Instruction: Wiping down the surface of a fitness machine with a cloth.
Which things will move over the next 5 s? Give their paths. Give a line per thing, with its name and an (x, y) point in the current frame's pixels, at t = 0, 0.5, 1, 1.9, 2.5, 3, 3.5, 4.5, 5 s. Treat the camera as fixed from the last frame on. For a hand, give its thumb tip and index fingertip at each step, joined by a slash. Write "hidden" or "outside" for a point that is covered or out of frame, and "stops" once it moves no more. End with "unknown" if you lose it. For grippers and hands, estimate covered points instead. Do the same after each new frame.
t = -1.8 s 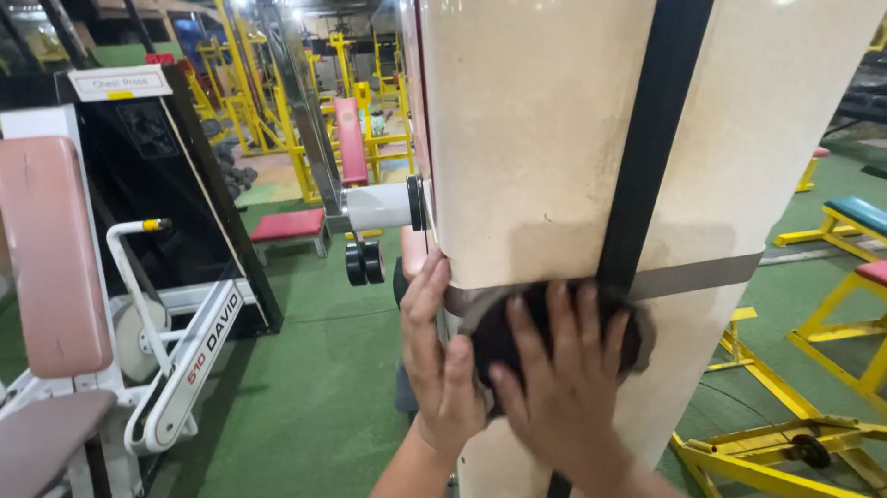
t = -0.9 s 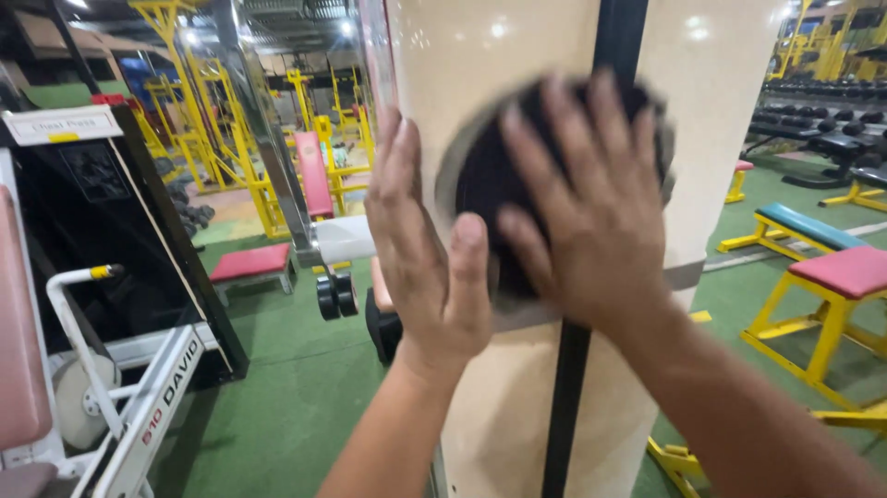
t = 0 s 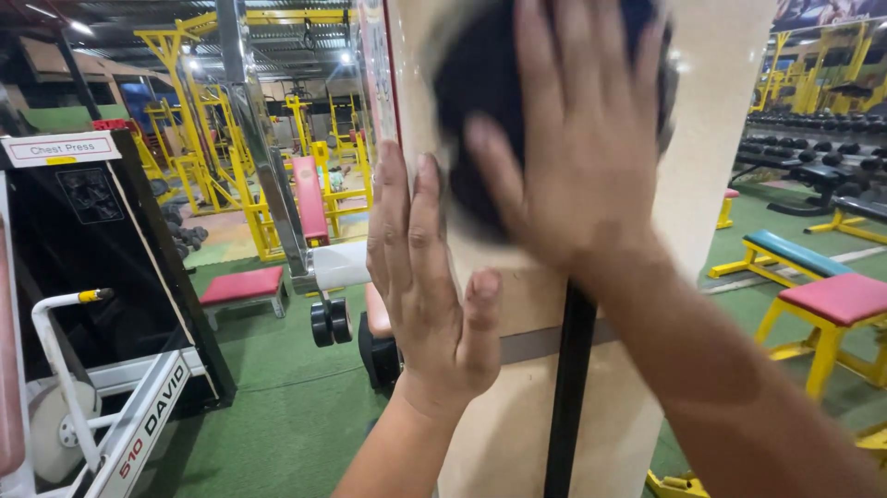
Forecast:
black and grey cloth: (552, 104) (551, 213) (546, 8) (540, 7) outside outside outside (557, 34) (560, 37)
left hand: (485, 270)/(429, 167) (489, 270)/(438, 164) (472, 12)/outside (472, 4)/outside outside outside (470, 6)/outside (480, 2)/outside (477, 9)/outside
right hand: (468, 127)/(529, 3) (477, 235)/(542, 135) (471, 10)/outside (471, 21)/outside outside (480, 9)/outside (461, 4)/outside (477, 15)/outside (472, 29)/outside

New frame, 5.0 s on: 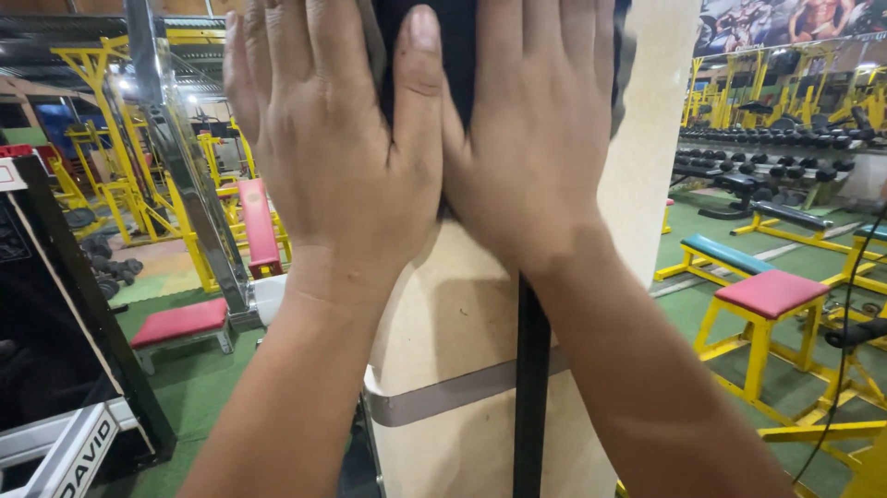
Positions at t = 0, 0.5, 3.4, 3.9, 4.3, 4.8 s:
black and grey cloth: (506, 62) hidden hidden (498, 252) (500, 274) (503, 301)
left hand: (421, 32)/outside (433, 44)/outside (410, 127)/(372, 89) (389, 104)/(332, 24) (385, 102)/(338, 14) (391, 86)/outside

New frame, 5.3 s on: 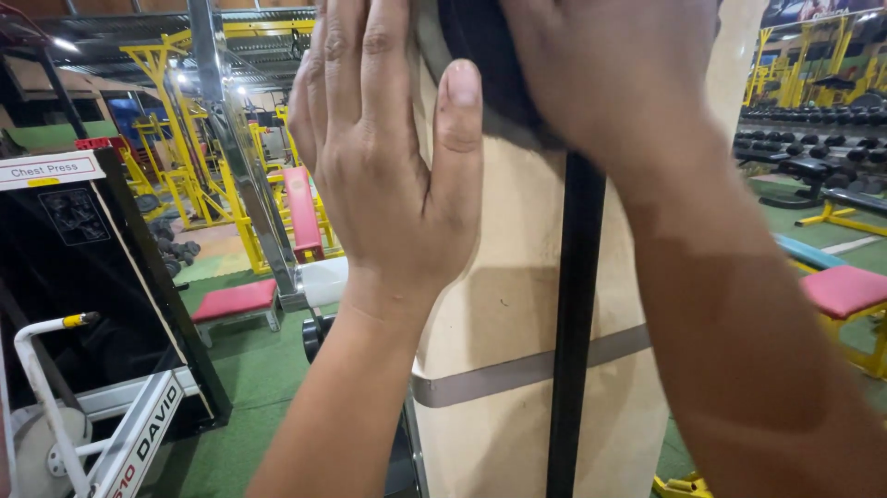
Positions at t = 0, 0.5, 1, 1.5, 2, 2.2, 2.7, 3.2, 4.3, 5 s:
black and grey cloth: (555, 314) (556, 343) (549, 104) (551, 354) (561, 195) (565, 124) (553, 219) (551, 112) (554, 89) (553, 59)
left hand: (465, 78)/outside (461, 74)/outside (465, 81)/outside (463, 139)/(407, 32) (448, 158)/(408, 45) (447, 154)/(405, 45) (452, 158)/(412, 47) (443, 172)/(408, 55) (451, 165)/(409, 47) (484, 171)/(416, 56)

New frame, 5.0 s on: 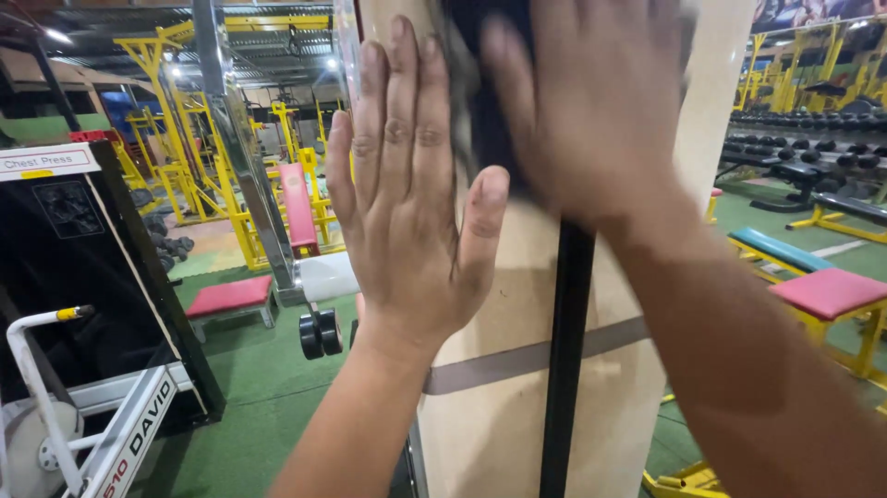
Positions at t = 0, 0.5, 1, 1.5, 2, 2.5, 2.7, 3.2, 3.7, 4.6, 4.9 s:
black and grey cloth: (561, 62) (550, 146) (475, 15) (534, 35) (488, 133) (488, 129) (488, 128) (672, 184) (639, 229) (585, 208) (571, 242)
left hand: (495, 169)/(431, 56) (481, 169)/(416, 49) (440, 170)/(356, 53) (450, 168)/(364, 46) (433, 184)/(325, 58) (450, 184)/(350, 58) (461, 215)/(353, 78) (539, 248)/(487, 136) (548, 224)/(519, 200) (512, 201)/(477, 109) (482, 195)/(423, 87)
right hand: (491, 41)/outside (479, 179)/(507, 57) outside (462, 36)/outside (426, 179)/(420, 47) unknown

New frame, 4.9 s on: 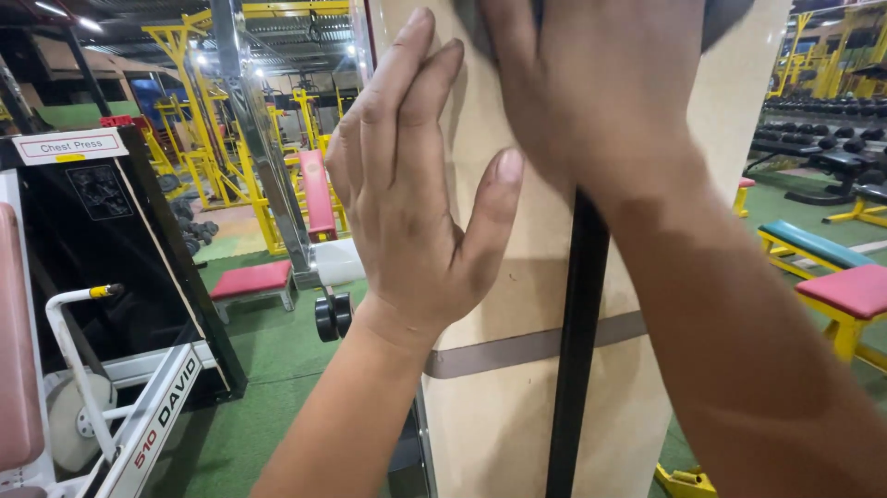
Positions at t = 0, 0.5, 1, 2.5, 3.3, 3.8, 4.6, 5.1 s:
black and grey cloth: (597, 210) (573, 261) hidden (568, 181) (554, 304) (601, 207) (645, 190) (628, 282)
left hand: (512, 155)/(458, 48) (513, 60)/outside (436, 96)/outside (519, 216)/(482, 113) (538, 238)/(507, 131) (524, 221)/(497, 135) (579, 173)/(549, 101) (585, 184)/(544, 104)

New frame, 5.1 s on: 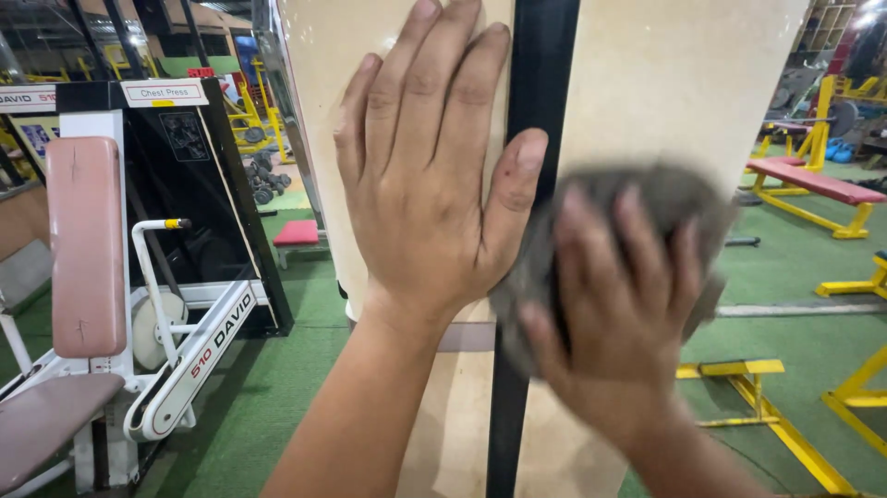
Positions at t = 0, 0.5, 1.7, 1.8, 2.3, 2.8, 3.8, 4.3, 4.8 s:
black and grey cloth: (613, 270) (649, 88) (637, 350) (636, 353) (637, 354) (636, 318) (683, 88) outside outside
left hand: (539, 134)/(502, 27) (546, 131)/(498, 24) (551, 195)/(523, 95) (553, 194)/(524, 95) (557, 200)/(529, 98) (555, 194)/(528, 91) outside outside outside
right hand: (520, 292)/(562, 204) (542, 99)/outside (579, 375)/(581, 331) (581, 378)/(585, 331) (578, 379)/(584, 332) (574, 332)/(581, 295) (604, 112)/(597, 45) outside outside

